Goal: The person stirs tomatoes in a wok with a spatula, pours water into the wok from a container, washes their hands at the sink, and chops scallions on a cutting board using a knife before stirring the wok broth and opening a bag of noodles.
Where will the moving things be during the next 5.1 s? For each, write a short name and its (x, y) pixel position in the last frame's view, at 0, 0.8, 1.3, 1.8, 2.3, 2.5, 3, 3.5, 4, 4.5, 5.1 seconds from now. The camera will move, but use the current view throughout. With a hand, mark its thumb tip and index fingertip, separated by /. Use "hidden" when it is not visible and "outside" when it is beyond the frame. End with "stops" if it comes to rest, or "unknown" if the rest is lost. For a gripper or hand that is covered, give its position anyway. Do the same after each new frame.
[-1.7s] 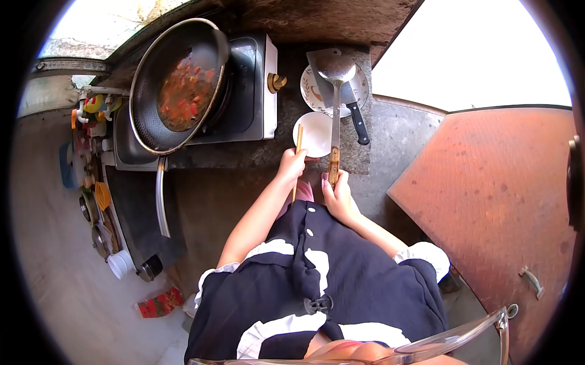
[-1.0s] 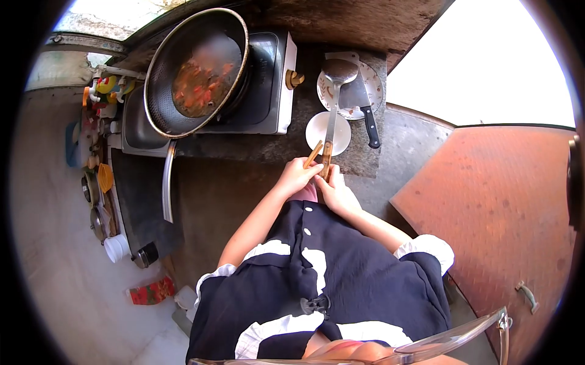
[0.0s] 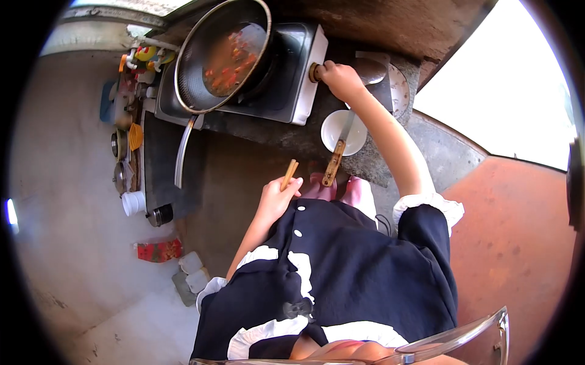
metal spatula with wooden handle: (350, 119) (350, 119) (350, 119) (350, 119) (350, 119) (350, 119) (347, 115) (341, 118) (313, 134) (273, 170) (169, 190)
pair of wooden chopsticks: (284, 182) (291, 182) (291, 182) (292, 174) (300, 179) (297, 186) (311, 177) (314, 183) (284, 207) (250, 226) (200, 244)
left hand: (298, 180)/(297, 190) (305, 179)/(304, 186) (304, 179)/(305, 185) (302, 174)/(305, 181) (309, 180)/(300, 187) (322, 177)/(313, 179) (338, 173)/(326, 170) (334, 179)/(322, 176) (302, 207)/(294, 198) (257, 227)/(252, 221) (204, 241)/(205, 241)
right hand: (329, 77)/(325, 71) (324, 77)/(324, 74) (325, 78)/(323, 74) (338, 99)/(334, 91) (345, 180)/(349, 179) (342, 179)/(346, 179) (385, 148)/(401, 140) (384, 147)/(403, 138) (367, 173)/(379, 162) (305, 246)/(316, 240) (358, 204)/(374, 198)

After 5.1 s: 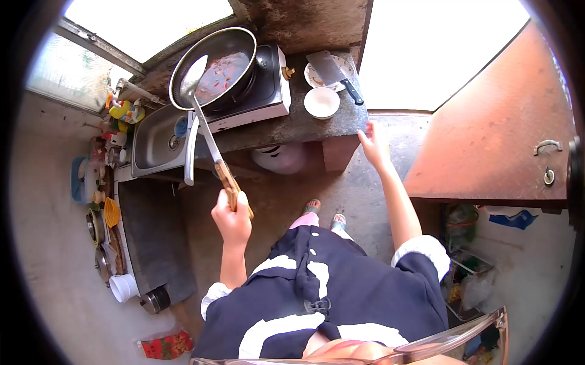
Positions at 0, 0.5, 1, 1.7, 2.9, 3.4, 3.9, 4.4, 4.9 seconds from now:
metal spatula with wooden handle: (205, 126) (294, 95) (319, 88) (327, 87) hidden hidden hidden hidden hidden
pair of wooden chopsticks: (237, 203) (294, 165) (306, 139) (319, 120) (460, 336) outside outside outside outside
cleaver with black handle: (334, 75) (334, 72) (397, 111) (407, 176) (435, 349) outside outside outside outside
left hand: (242, 192)/(241, 199) (302, 159)/(296, 161) (320, 130)/(310, 131) (324, 124)/(315, 128) (460, 339)/(456, 336) outside outside outside outside
right hand: (359, 133)/(367, 123) (347, 91)/(356, 90) (404, 137)/(409, 140) (396, 218)/(398, 222) (409, 358)/(409, 358) outside outside outside outside

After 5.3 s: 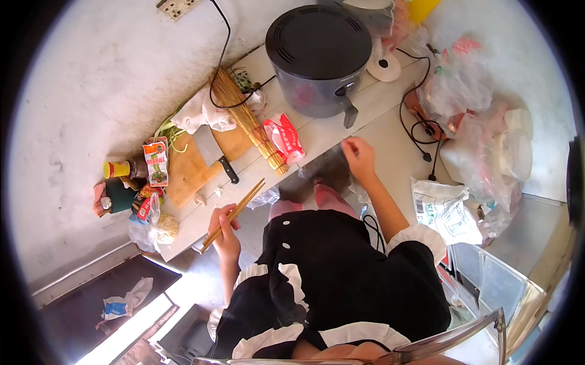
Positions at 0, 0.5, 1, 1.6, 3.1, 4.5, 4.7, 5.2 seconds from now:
pair of wooden chopsticks: (232, 215) (246, 208) (248, 209) (249, 216) (253, 212) (187, 258) (195, 251) (172, 223)
left hand: (221, 213)/(235, 208) (236, 205)/(248, 200) (238, 206)/(251, 201) (238, 213)/(251, 207) (240, 207)/(253, 201) (196, 254)/(173, 243) (185, 260)/(165, 247) (173, 263)/(169, 259)
right hand: (342, 146)/(345, 142) (348, 98)/(359, 112) (344, 107)/(347, 114) (351, 115)/(350, 119) (345, 113)/(345, 118) (199, 252)/(191, 246) (191, 250)/(186, 247) (169, 223)/(170, 224)

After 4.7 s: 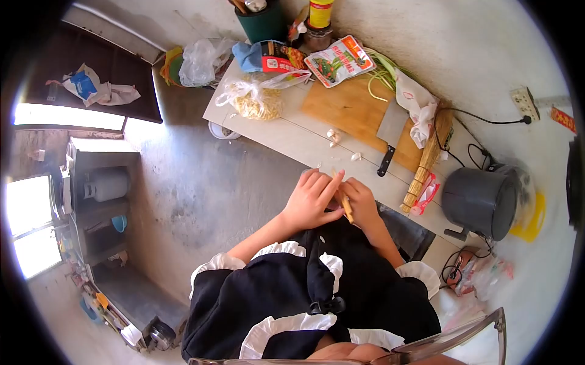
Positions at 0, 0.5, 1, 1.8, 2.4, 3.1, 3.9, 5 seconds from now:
pair of wooden chopsticks: (346, 204) (370, 162) (386, 148) (322, 124) (287, 120) (293, 117) (291, 120) (310, 146)
left hand: (342, 207)/(344, 172) (278, 166)/(274, 154) (268, 133)/(262, 127) (244, 103)/(245, 97) (226, 101)/(227, 95) (214, 80)/(215, 79) (200, 79)/(207, 67) (272, 107)/(273, 102)
right hand: (337, 195)/(338, 187) (365, 155)/(357, 154) (390, 144)/(385, 141) (324, 117)/(324, 114) (266, 112)/(270, 108) (271, 108)/(276, 105) (270, 117)/(271, 107) (300, 126)/(306, 125)

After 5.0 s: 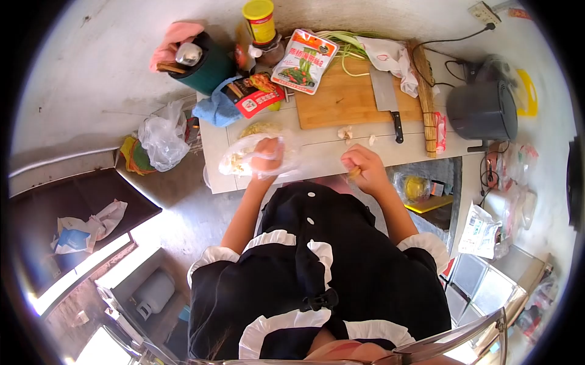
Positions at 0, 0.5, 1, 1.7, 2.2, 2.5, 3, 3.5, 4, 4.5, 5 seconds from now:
pair of wooden chopsticks: (355, 171) (354, 136) (340, 106) (332, 95) stops
white plastic bag with red print: (392, 62) (392, 62) (392, 62) (392, 62) (392, 62) (392, 62) (392, 62) (392, 62) (398, 52) stops
long green scallion: hidden hidden hidden hidden hidden hidden hidden hidden (358, 25) (352, 32) (369, 16)
left hand: (282, 148)/(278, 143) (246, 157)/(222, 155) (264, 188)/(260, 187) (293, 176)/(294, 175) (296, 151)/(306, 139) (304, 142)/(307, 133) (297, 139)/(298, 131) (322, 124)/(322, 118) (345, 34)/(345, 30) (334, 34)/(334, 33) (354, 21)/(353, 17)
right hand: (341, 163)/(344, 157) (359, 132)/(357, 124) (342, 110)/(341, 105) (337, 102)/(335, 98) (354, 103)/(352, 95) (370, 90)/(369, 82) (362, 70)/(360, 64) (374, 70)/(368, 62) (397, 54)/(399, 50) (394, 56)/(396, 53) (398, 56)/(398, 48)

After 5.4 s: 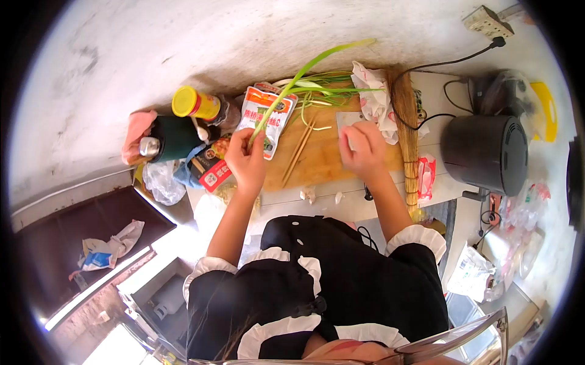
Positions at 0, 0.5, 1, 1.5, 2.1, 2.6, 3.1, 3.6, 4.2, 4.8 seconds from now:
long green scallion: (292, 85) (247, 176) (198, 258) (191, 292) (184, 304) (193, 311) (194, 317) (196, 319) (189, 312) (191, 310)
left hand: (260, 134)/(255, 132) (224, 230)/(219, 229) (202, 276)/(196, 275) (195, 295)/(186, 288) (186, 307)/(183, 303) (193, 314)/(193, 311) (197, 320)/(195, 315) (197, 320)/(196, 316) (191, 313)/(192, 310) (195, 314)/(191, 305)
right hand: (343, 134)/(342, 122) (351, 193)/(358, 159) (224, 236)/(204, 241) (185, 275)/(176, 277) (175, 288)/(169, 290) (135, 262)/(137, 259) (151, 248)/(151, 245) (157, 273)/(152, 269) (170, 291)/(168, 294) (167, 264)/(168, 263)

